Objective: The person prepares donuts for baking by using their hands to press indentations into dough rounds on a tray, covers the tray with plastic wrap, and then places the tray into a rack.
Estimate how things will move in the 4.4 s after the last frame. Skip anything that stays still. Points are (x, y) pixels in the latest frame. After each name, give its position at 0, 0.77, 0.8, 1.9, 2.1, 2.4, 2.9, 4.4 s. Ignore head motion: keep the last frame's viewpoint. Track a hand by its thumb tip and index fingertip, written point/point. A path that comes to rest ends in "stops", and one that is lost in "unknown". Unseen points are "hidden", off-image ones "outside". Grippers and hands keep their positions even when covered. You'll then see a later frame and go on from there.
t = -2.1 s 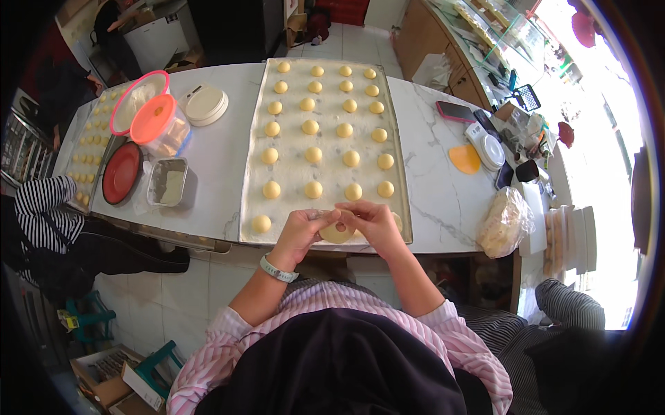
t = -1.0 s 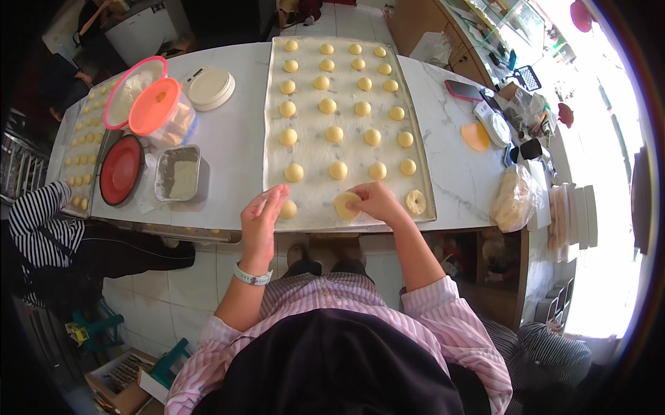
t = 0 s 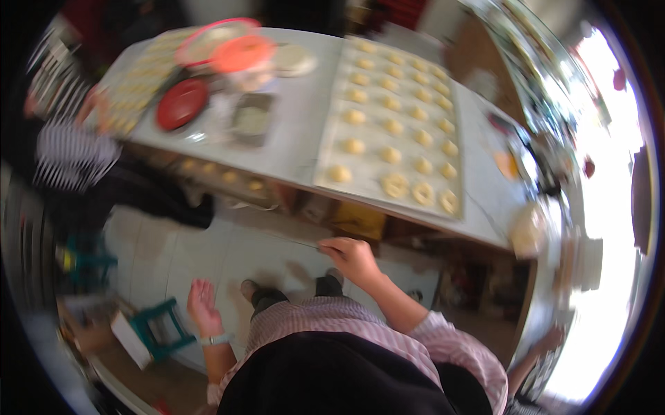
clear plastic sheet: hidden hidden hidden (165, 152) (162, 151) (155, 150) (154, 177) (201, 228)
left hand: (193, 283)/(197, 278) (152, 327)/(155, 325) (151, 322)/(155, 320) (182, 165)/(179, 159) (182, 162)/(181, 158) (153, 159)/(154, 155) (147, 183)/(146, 179) (181, 172)/(183, 163)
right hand: (330, 249)/(325, 242) (196, 220)/(194, 215) (195, 211)/(191, 205) (201, 245)/(204, 242) (212, 244)/(214, 240) (195, 215)/(201, 211) (169, 205)/(175, 200) (200, 249)/(202, 251)

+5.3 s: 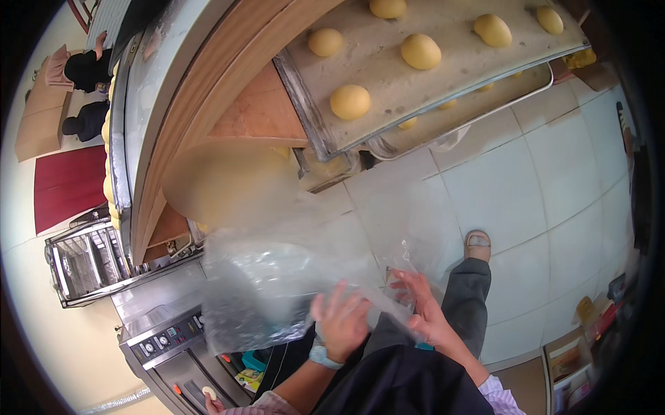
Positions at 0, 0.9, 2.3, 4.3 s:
clear plastic sheet: (400, 233) (451, 223) (448, 246) (488, 229)
left hand: (358, 310)/(361, 300) (321, 218)/(318, 217) (256, 106)/(253, 96) unknown
right hand: (400, 320)/(400, 275) (452, 271)/(452, 263) (460, 274)/(461, 269) (484, 259)/(483, 260)

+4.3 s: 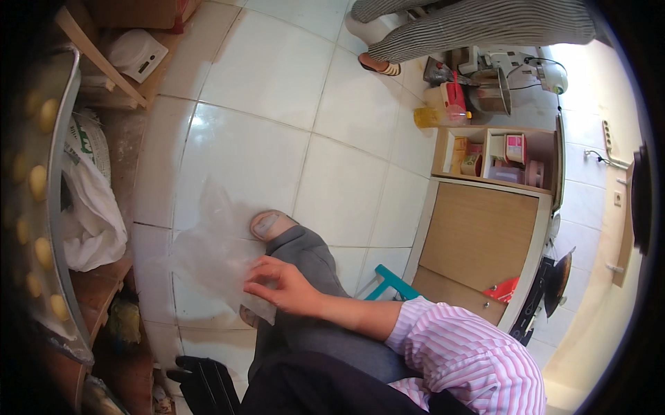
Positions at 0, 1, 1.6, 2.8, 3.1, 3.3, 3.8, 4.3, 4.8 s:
clear plastic sheet: (220, 254) (227, 316) (339, 186) (367, 82) (311, 96) (330, 81) (414, 123) (385, 221) hidden
clear plastic sheet: hidden outside (205, 308) hidden hidden hidden hidden hidden hidden
right hand: (246, 288)/(249, 286) (315, 353)/(307, 345) (409, 217)/(390, 209) (429, 14)/(378, 31) (389, 102)/(351, 97) (405, 111)/(382, 106) (425, 55)/(413, 30) (347, 157)/(318, 158) (363, 187)/(356, 187)

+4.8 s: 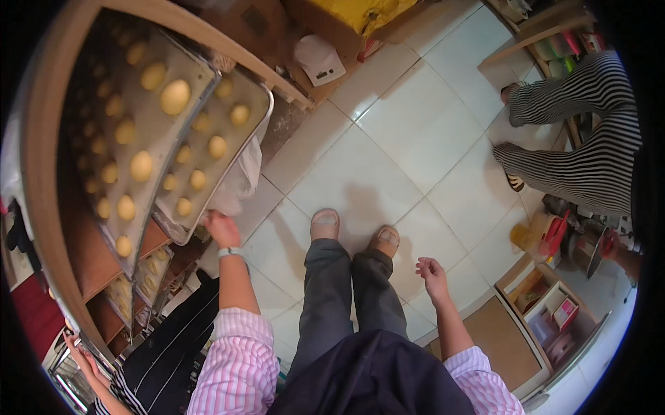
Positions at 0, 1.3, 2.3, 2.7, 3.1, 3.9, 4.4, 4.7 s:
left hand: (208, 208)/(209, 200) (261, 222)/(253, 221) unknown
right hand: (421, 264)/(418, 261) (429, 298)/(431, 289) unknown

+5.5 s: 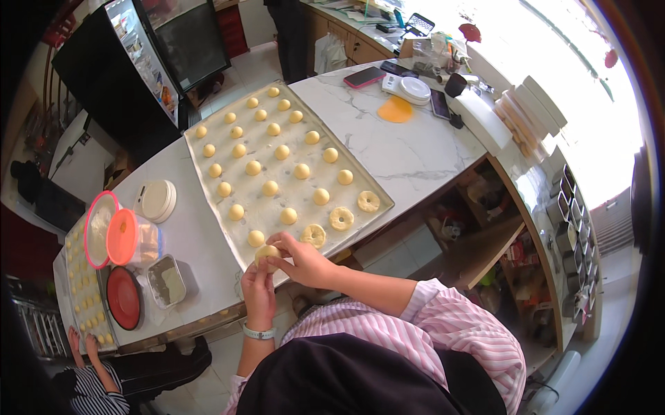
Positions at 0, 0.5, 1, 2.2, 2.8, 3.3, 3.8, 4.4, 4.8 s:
dough round: (267, 254) (286, 249) (294, 247) (291, 259) (278, 263) stops
left hand: (262, 260)/(266, 254) (278, 247)/(276, 236) (282, 240)/(286, 235) (274, 248)/(282, 249) (172, 270)/(164, 266) (171, 279)/(173, 274) (251, 275)/(240, 252) (215, 282)/(230, 275) (216, 285)/(230, 279)
right hand: (274, 265)/(269, 249) (289, 247)/(284, 235) (296, 239)/(289, 228) (286, 250)/(283, 240) (277, 261)/(271, 250) (309, 220)/(308, 214) (255, 247)/(238, 258) (259, 261)/(251, 235) (269, 236)/(256, 223)

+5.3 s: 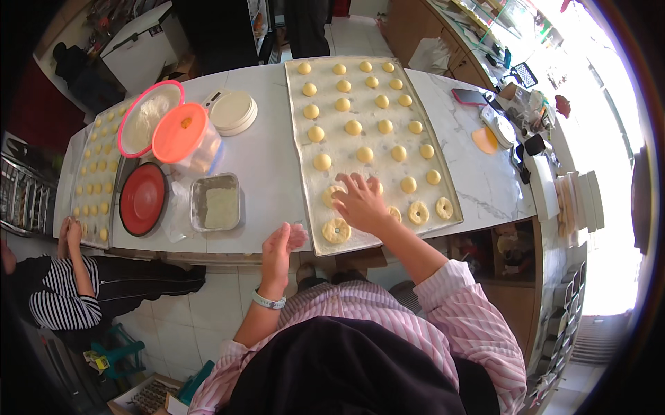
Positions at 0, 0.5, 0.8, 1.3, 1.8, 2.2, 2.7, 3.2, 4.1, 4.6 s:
dough round: (335, 194) (340, 208) (363, 205) (381, 210) (381, 211) (385, 219) (374, 218) (341, 200) (331, 194) (331, 194)
left hand: (285, 226)/(300, 228) (333, 208)/(339, 209) (355, 207)/(356, 204) (367, 208)/(365, 197) (371, 203)/(372, 199) (371, 203)/(375, 205) (362, 200)/(365, 203) (321, 190)/(319, 186) (178, 243)/(193, 225) (284, 204)/(324, 207)
right hand: (340, 205)/(339, 197) (341, 226)/(346, 209) (364, 214)/(366, 198) (387, 209)/(385, 197) (392, 210)/(388, 199) (388, 212)/(381, 202) (379, 209)/(375, 195) (343, 198)/(338, 191) (220, 217)/(219, 214) (361, 199)/(372, 173)

